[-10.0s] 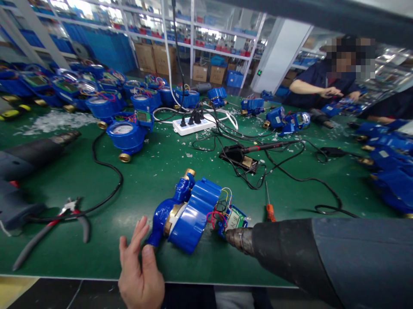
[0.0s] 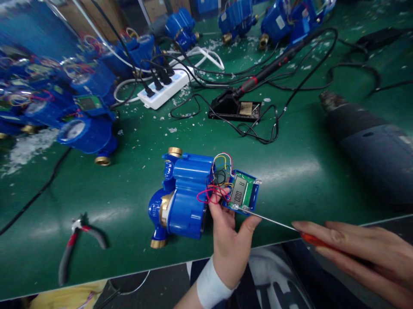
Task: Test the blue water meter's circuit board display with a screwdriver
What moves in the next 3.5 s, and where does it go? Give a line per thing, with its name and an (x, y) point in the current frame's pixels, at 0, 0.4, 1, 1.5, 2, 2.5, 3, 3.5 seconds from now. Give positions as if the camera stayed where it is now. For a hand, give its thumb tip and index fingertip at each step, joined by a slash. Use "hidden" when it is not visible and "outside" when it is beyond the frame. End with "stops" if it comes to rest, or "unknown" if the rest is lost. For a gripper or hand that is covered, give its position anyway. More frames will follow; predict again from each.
orange-handled screwdriver: (299, 232) (293, 238) (286, 240) (283, 240) (283, 240) (279, 243) (274, 242) (271, 246)
left hand: (256, 213)/(225, 192) (253, 215)/(226, 186) (251, 215)/(227, 185) (250, 216)/(225, 186) (249, 213)/(226, 187) (246, 210)/(223, 188) stops
right hand: (327, 246)/(306, 222) (330, 259)/(299, 239) (302, 255)/(283, 239) (292, 256)/(275, 239) (305, 263)/(285, 236) (300, 266)/(281, 240) (293, 260)/(281, 241) (281, 259)/(266, 245)

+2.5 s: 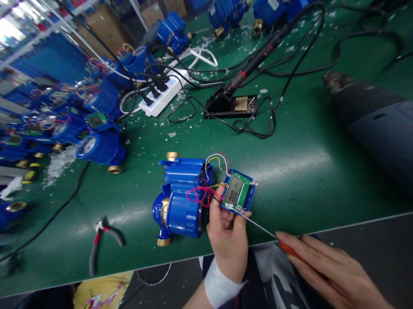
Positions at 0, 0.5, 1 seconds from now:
right hand: (300, 264)/(279, 238) (296, 257)/(280, 238) (281, 257)/(267, 242)

